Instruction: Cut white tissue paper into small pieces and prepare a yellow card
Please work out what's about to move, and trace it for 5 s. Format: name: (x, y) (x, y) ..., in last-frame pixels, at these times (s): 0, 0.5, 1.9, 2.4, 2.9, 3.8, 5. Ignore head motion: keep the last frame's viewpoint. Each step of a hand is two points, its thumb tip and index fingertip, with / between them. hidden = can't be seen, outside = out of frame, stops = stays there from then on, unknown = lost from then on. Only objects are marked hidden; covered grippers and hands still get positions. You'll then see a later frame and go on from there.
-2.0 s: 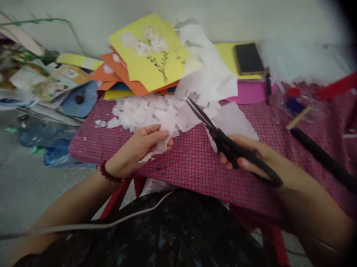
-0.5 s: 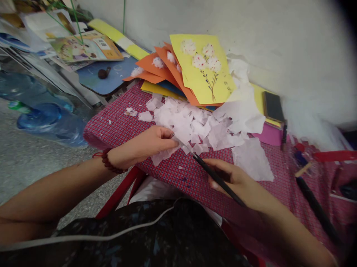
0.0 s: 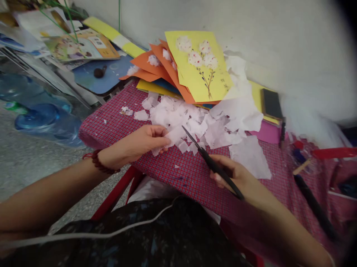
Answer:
black-handled scissors: (206, 157) (206, 165) (209, 173) (211, 169) (213, 162) (213, 176) hidden
long white tissue strip: (170, 139) (167, 140) (173, 156) (180, 152) (181, 144) (178, 140) hidden
left hand: (173, 144)/(167, 147) (173, 139)/(169, 141) (184, 158)/(181, 167) (190, 154)/(185, 163) (177, 147)/(174, 147) (174, 140)/(173, 137) (167, 133)/(175, 119)
right hand: (209, 175)/(202, 159) (212, 192)/(200, 165) (214, 202)/(203, 169) (216, 193)/(205, 169) (218, 187)/(209, 162) (236, 210)/(211, 186) unknown

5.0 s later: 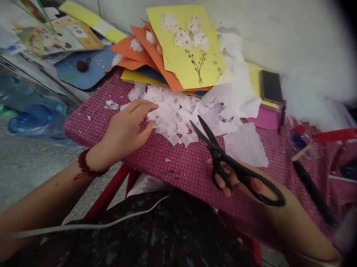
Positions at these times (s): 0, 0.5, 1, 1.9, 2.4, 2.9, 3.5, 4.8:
black-handled scissors: hidden (241, 161) (227, 174) (248, 180) (319, 181) (305, 177) (299, 191) (251, 249)
torn white tissue sheet: (213, 122) (213, 122) (213, 122) (213, 122) (213, 122) (213, 137) (214, 159) (218, 173)
left hand: (153, 125)/(161, 109) (195, 126)/(200, 127) (181, 98)/(183, 107) (168, 111)/(169, 127) (217, 137)/(227, 124) unknown

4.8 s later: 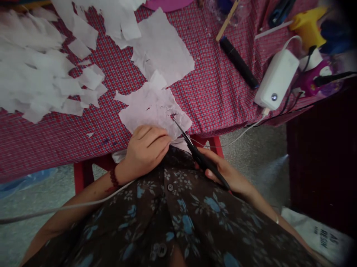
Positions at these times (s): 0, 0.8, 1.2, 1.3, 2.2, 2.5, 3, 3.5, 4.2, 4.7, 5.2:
black-handled scissors: (194, 151) (191, 144) (186, 138) (185, 137) (174, 113) (172, 115) (162, 105) (153, 99) (149, 76) (143, 91) hidden
torn white tissue sheet: (155, 111) (160, 116) (160, 116) (160, 115) (155, 116) (158, 126) (148, 114) (147, 112) (140, 94) (143, 101) (169, 76)
left hand: (167, 143)/(171, 142) (169, 148)/(171, 148) (169, 146)/(171, 147) (169, 146)/(171, 147) (157, 152)/(158, 143) (134, 91)/(136, 66) (122, 71)/(123, 77) (119, 74)/(117, 75) (99, 51)/(110, 60) (129, 88)/(136, 64) (171, 59)/(172, 40)
right hand: (205, 173)/(190, 151) (205, 166)/(190, 159) (189, 155)/(185, 150) (187, 153)/(187, 150) (183, 131)/(177, 130) (186, 137)/(177, 131) (178, 125)/(173, 127) (155, 119)/(159, 114) (163, 104)/(164, 106) (157, 119)/(161, 117) unknown

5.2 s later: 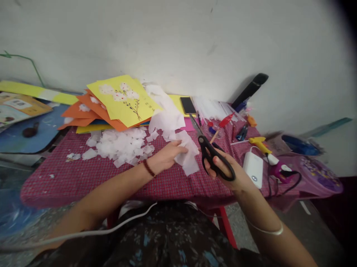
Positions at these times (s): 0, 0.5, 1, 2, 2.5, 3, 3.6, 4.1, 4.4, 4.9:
black-handled scissors: (204, 143) (215, 151) (221, 163) (145, 172) (129, 161) (142, 149) (144, 153) (148, 151) (148, 151) (145, 154)
torn white tissue sheet: (187, 154) (205, 151) stops
narrow white tissue strip: hidden hidden hidden (113, 161) (111, 156) (121, 145) (122, 140) (127, 140) (125, 139) (118, 135)
left hand: (191, 151)/(192, 145) (177, 133)/(178, 134) (194, 138)/(196, 136) (116, 153)/(117, 143) (115, 149)/(115, 139) (122, 144)/(119, 146) (128, 140)/(125, 145) (126, 137)/(127, 144) (124, 143)/(118, 143) (123, 135)/(116, 132)
right hand: (212, 157)/(204, 156) (224, 167)/(214, 163) (229, 180)/(219, 177) (155, 187)/(146, 182) (137, 171)/(137, 173) (149, 156)/(146, 159) (153, 162)/(146, 162) (151, 158)/(151, 159) (152, 159)/(149, 158) (156, 161)/(148, 165)

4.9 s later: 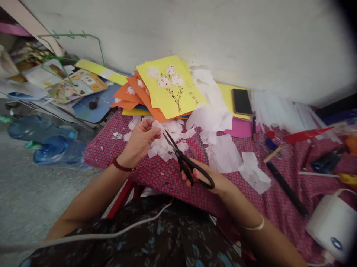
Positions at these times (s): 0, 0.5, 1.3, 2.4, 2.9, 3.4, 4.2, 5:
black-handled scissors: (180, 156) (181, 155) (182, 155) (325, 221) (318, 231) (307, 223) (254, 234) (240, 239)
torn white tissue sheet: (254, 173) (254, 173) (254, 173) (254, 173) (254, 173) (265, 164) (213, 168) (209, 181)
narrow white tissue strip: (157, 128) (163, 134) hidden hidden hidden hidden hidden hidden
left hand: (162, 130)/(155, 124) (167, 136)/(162, 128) (159, 137)/(157, 128) (174, 150)/(175, 144) (232, 170)/(234, 170) (265, 155)/(264, 157) (229, 182)/(229, 183) (193, 214)/(192, 219)
right hand: (192, 171)/(181, 168) (193, 170)/(180, 164) (197, 167)/(177, 164) outside/(284, 204) outside/(290, 222) (328, 264)/(281, 214) outside/(240, 228) outside/(236, 250)

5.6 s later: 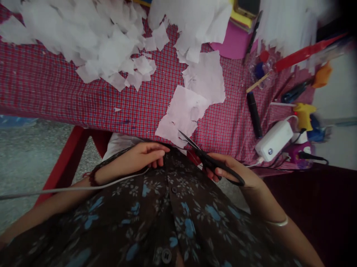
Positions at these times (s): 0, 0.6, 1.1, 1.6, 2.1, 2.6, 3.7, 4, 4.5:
black-handled scissors: (204, 157) (197, 172) (218, 167) (202, 158) (192, 161) (189, 163) (174, 156) (172, 155) (171, 153)
torn white tissue sheet: (182, 116) (179, 119) (181, 118) (173, 126) (169, 127) (168, 128) (165, 131) (163, 131) (162, 128)
left hand: (166, 152)/(171, 153) (166, 146)/(170, 153) (173, 134)/(165, 162) (165, 143)/(157, 162) (152, 146)/(153, 154) (162, 147)/(149, 162) (161, 153)/(159, 159) (160, 154)/(158, 159) (139, 151)/(142, 149)
right hand: (215, 172)/(201, 164) (210, 194)/(196, 178) (235, 188)/(215, 174) (220, 174)/(201, 166) (206, 178)/(194, 173) (203, 181)/(191, 174) (186, 175)/(176, 167) (181, 174)/(175, 167) (189, 174)/(168, 160)

